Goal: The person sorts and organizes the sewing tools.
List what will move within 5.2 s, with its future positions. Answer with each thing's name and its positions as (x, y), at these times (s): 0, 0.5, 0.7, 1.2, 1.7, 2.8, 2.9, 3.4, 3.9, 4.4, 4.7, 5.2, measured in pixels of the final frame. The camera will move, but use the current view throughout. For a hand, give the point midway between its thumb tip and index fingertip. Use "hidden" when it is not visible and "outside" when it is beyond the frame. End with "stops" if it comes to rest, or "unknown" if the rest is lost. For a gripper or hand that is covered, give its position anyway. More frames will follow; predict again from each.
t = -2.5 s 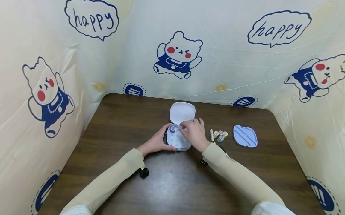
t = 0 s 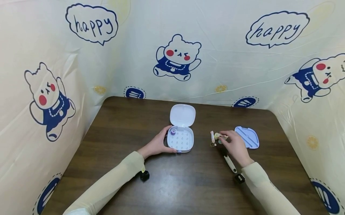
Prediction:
peach thread spool: hidden (226, 136) (226, 136) (226, 136) (226, 136) (227, 134) (227, 133) (226, 132) (216, 130) (204, 131) (199, 131) (191, 130)
right hand: (215, 136) (223, 135) (223, 136) (222, 136) (222, 136) (223, 135) (222, 134) (222, 133) (211, 131) (200, 132) (195, 132) (186, 131)

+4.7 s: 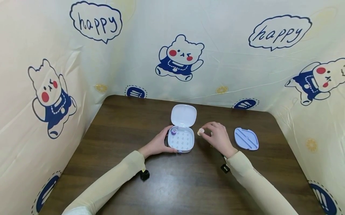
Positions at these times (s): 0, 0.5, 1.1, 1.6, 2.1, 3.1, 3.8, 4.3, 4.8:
peach thread spool: (201, 131) (192, 130) (186, 130) (183, 131) (180, 132) stops
right hand: (196, 132) (187, 131) (181, 131) (178, 132) (175, 133) (174, 133) (174, 133) (176, 132) (181, 131)

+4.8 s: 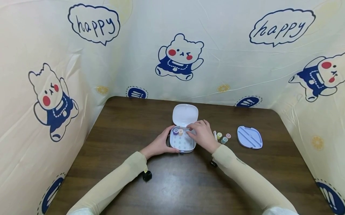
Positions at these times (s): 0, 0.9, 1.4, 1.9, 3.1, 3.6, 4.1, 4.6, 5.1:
right hand: (182, 131) (195, 134) (203, 134) (212, 133) (225, 137) (224, 137) (223, 138) (224, 138) (227, 137)

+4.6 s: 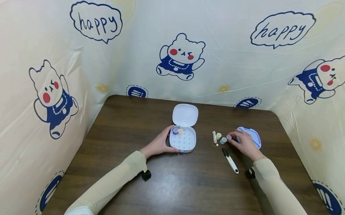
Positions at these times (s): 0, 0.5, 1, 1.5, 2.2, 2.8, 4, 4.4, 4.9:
orange thread spool: (229, 137) (230, 136) (226, 134) (219, 135) (209, 133) (203, 131) (191, 132) (188, 132) (186, 132)
right hand: (224, 139) (226, 137) (222, 135) (215, 136) (204, 134) (198, 133) (186, 133) (183, 132) (182, 133)

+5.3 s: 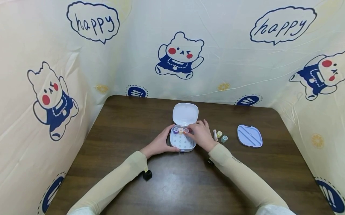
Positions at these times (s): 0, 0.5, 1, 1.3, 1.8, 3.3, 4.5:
right hand: (181, 133) (181, 132) (185, 132) (188, 132) (196, 134) (220, 136) (221, 139)

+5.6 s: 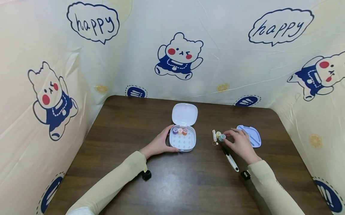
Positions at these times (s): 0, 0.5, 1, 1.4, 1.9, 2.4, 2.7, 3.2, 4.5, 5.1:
teal thread spool: (222, 137) (218, 135) (211, 133) (206, 131) (200, 131) (196, 130) (194, 130) (192, 130) (190, 132) (190, 132)
right hand: (219, 138) (215, 135) (208, 133) (203, 132) (196, 131) (192, 130) (190, 130) (188, 130) (185, 132) (185, 132)

